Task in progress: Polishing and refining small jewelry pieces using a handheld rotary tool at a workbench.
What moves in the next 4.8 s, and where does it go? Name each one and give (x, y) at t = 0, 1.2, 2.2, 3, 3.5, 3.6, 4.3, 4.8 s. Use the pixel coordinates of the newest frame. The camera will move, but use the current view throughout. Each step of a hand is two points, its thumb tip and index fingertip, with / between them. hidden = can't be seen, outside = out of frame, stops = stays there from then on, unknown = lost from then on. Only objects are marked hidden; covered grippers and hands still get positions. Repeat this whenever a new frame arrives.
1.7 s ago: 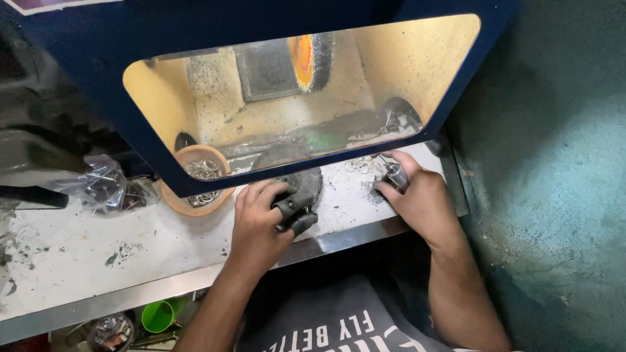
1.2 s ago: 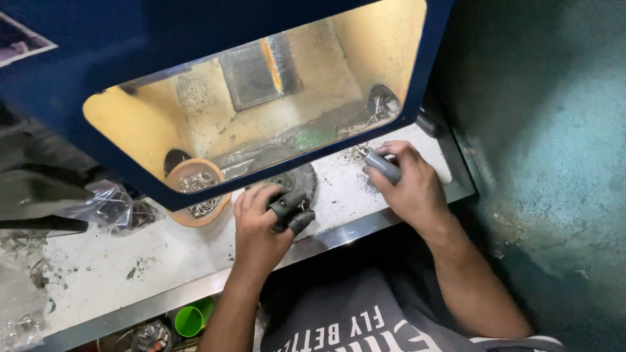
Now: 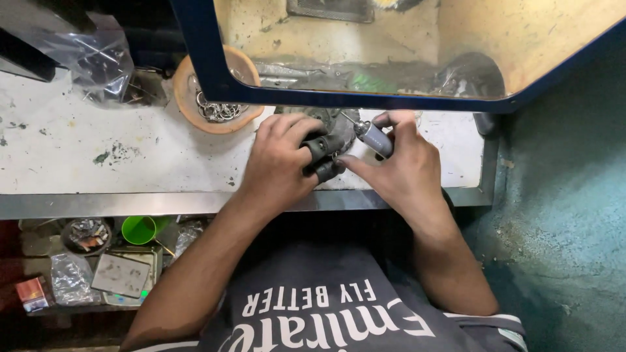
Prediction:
gray handheld rotary tool: (377, 140) (378, 158) stops
left hand: (332, 161)/(320, 152) (316, 163)/(321, 154) (327, 161)/(324, 153) (324, 161)/(327, 151) (331, 161)/(330, 151) (334, 161)/(330, 151) (323, 160)/(324, 153) (318, 158)/(319, 157)
right hand: (343, 159)/(382, 123) (358, 163)/(371, 150) stops

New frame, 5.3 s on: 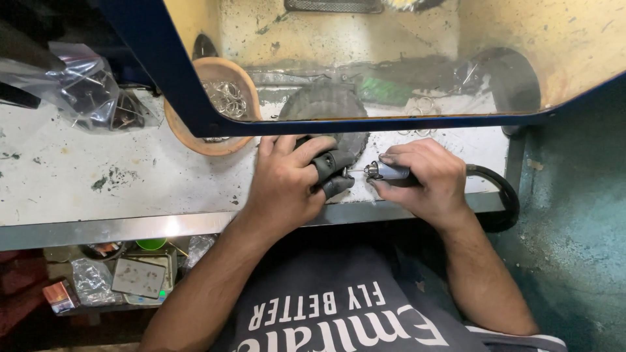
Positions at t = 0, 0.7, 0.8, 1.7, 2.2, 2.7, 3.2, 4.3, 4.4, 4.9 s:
gray handheld rotary tool: (391, 172) (391, 170) (392, 170) (386, 171) (387, 174) (430, 165) (435, 174) (436, 163) stops
small silver ring: (345, 172) (345, 171) (345, 171) (345, 173) (344, 174) (345, 169) (339, 175) (347, 136) (346, 136) (339, 137)
left hand: (331, 179)/(330, 170) (332, 180)/(330, 171) (328, 180)/(329, 171) (321, 180)/(327, 172) (330, 180)/(331, 171) (328, 178)/(325, 169) (332, 193)/(329, 168) (329, 139)/(334, 143) (328, 137)/(333, 139) (325, 138)/(336, 133)
right hand: (371, 175)/(384, 159) (369, 173)/(383, 157) (369, 174)/(383, 158) (367, 176)/(379, 158) (368, 177)/(379, 161) (404, 162)/(438, 158) (409, 171)/(439, 165) (413, 158)/(440, 154) stops

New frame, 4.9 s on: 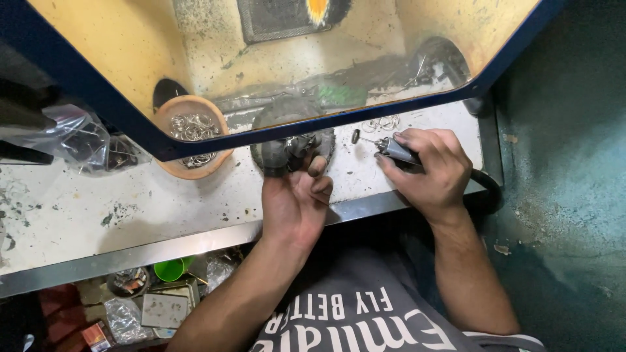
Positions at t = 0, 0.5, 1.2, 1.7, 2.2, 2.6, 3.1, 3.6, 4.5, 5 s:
gray handheld rotary tool: (400, 153) (402, 153) (390, 124) (364, 174) (358, 170) (359, 169) (359, 169) (359, 169) (400, 156) (402, 152)
small silver ring: (301, 144) (300, 188) (315, 174) (314, 174) (314, 175) (316, 175) (317, 174) (316, 175) (314, 175) (240, 193)
left hand: (289, 147)/(297, 141) (317, 203)/(301, 173) (325, 182)/(308, 171) (302, 183)/(303, 175) (317, 185)/(304, 174) (318, 185)/(306, 174) (320, 184)/(307, 173) (319, 183)/(306, 173) (320, 180)/(304, 173) (235, 206)/(244, 180)
right hand: (378, 152)/(397, 142) (380, 152)/(400, 145) (364, 125)/(392, 106) (347, 181)/(360, 163) (342, 178)/(353, 161) (341, 177)/(355, 161) (341, 177)/(354, 161) (341, 179)/(354, 163) (380, 159)/(405, 149) (395, 153)/(404, 142)

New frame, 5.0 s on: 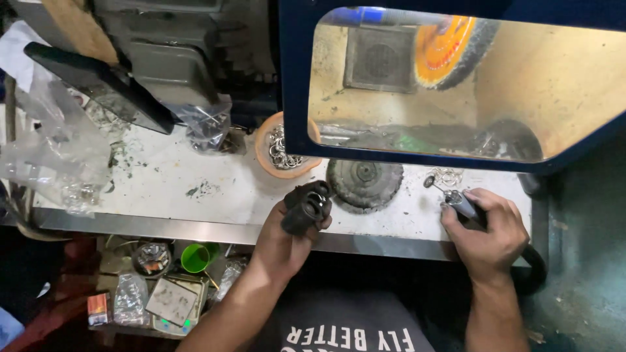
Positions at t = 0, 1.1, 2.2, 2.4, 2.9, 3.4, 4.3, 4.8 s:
gray handheld rotary tool: (463, 205) (462, 204) (483, 197) (482, 179) (493, 195) (489, 200) (490, 196) (400, 193)
left hand: (311, 209)/(320, 190) (283, 153)/(272, 148) (341, 220)/(360, 200) (344, 218)/(361, 201) (346, 215)/(366, 201) (349, 213)/(354, 187) (346, 210)/(356, 177) (359, 205)/(363, 180)
right hand: (455, 205)/(467, 197) (455, 204)/(468, 196) (470, 203)/(486, 177) (470, 180)/(482, 141) (477, 197)/(495, 172) (472, 202)/(490, 176) (472, 197)/(490, 176) (395, 205)/(391, 169)

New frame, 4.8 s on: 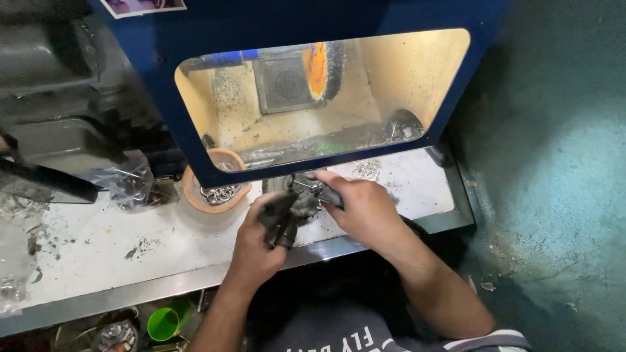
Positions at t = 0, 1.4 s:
left hand: (292, 217)/(289, 193) (292, 227)/(294, 215)
right hand: (328, 207)/(314, 177) (315, 213)/(316, 168)

